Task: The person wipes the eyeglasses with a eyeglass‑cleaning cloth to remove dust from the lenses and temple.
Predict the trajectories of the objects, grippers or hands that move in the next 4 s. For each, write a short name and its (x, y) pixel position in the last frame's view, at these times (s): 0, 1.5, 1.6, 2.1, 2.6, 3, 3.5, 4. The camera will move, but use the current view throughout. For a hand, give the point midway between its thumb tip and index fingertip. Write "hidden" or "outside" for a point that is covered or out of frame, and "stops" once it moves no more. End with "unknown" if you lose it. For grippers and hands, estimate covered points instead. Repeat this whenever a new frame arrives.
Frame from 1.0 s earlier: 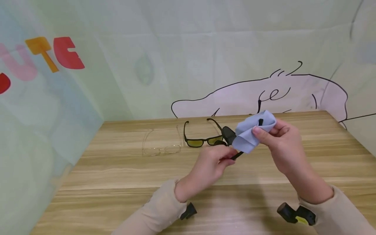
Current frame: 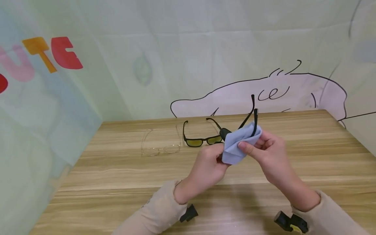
black sunglasses with dark lenses: (229, 138) (268, 167) (270, 173) (271, 177) stops
sunglasses with yellow mirrored lenses: (204, 138) (204, 138) (204, 138) (204, 138) (204, 138) (205, 139) (212, 136) (232, 123)
light blue cleaning cloth: hidden (290, 119) (289, 120) (285, 124) (285, 128) (283, 129) (279, 128) (274, 117)
left hand: (227, 155) (234, 155) (236, 158) (235, 164) (203, 139) (183, 138) (190, 141) (205, 136)

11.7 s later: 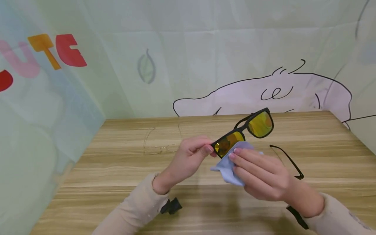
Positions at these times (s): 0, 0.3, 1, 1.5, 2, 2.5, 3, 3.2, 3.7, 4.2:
sunglasses with yellow mirrored lenses: (244, 127) (253, 136) (247, 136) (239, 137) (238, 136) (238, 139) (234, 138) (233, 137) (237, 141) (240, 141)
light blue cleaning cloth: (231, 163) (225, 166) (239, 151) (249, 143) (255, 133) (247, 142) (252, 153) (260, 146) (263, 137) (251, 143)
left hand: (210, 149) (216, 155) (211, 155) (205, 154) (204, 154) (204, 155) (201, 154) (198, 153) (199, 156) (203, 156)
right hand: (229, 169) (223, 170) (238, 158) (246, 149) (253, 138) (242, 152) (248, 160) (258, 153) (263, 142) (247, 150)

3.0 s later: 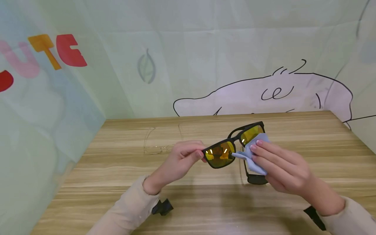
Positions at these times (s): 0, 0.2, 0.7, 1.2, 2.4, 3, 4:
light blue cleaning cloth: (253, 153) (260, 147) (264, 137) (252, 143) (264, 141) (253, 148) (254, 139)
right hand: (248, 161) (259, 154) (263, 143) (248, 150) (262, 147) (251, 157) (253, 146)

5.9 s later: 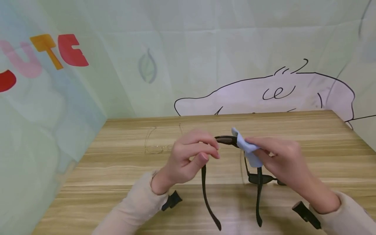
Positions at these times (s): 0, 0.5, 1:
sunglasses with yellow mirrored lenses: (237, 144) (226, 171) (222, 174)
light blue cleaning cloth: (247, 148) (247, 182) (245, 139)
left hand: (206, 156) (192, 142) (184, 133)
right hand: (240, 143) (231, 169) (237, 137)

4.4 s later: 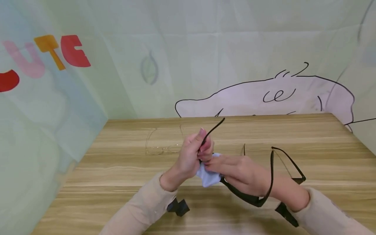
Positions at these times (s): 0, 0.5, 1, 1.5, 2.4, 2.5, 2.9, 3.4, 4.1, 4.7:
sunglasses with yellow mirrored lenses: (224, 181) (223, 178) (224, 180) (222, 176) (215, 172) (214, 172) (211, 173) (207, 168) stops
light blue cleaning cloth: (209, 172) (216, 171) (208, 170) (215, 175) (230, 174) (228, 175) (223, 183) (229, 177) (219, 179) (226, 184)
left hand: (195, 140) (190, 138) (190, 138) (187, 137) (181, 130) (180, 128) (179, 128) (176, 130) (175, 129) (173, 128)
right hand: (206, 169) (216, 171) (206, 170) (214, 173) (228, 170) (226, 173) (222, 181) (230, 177) (221, 181) (228, 186)

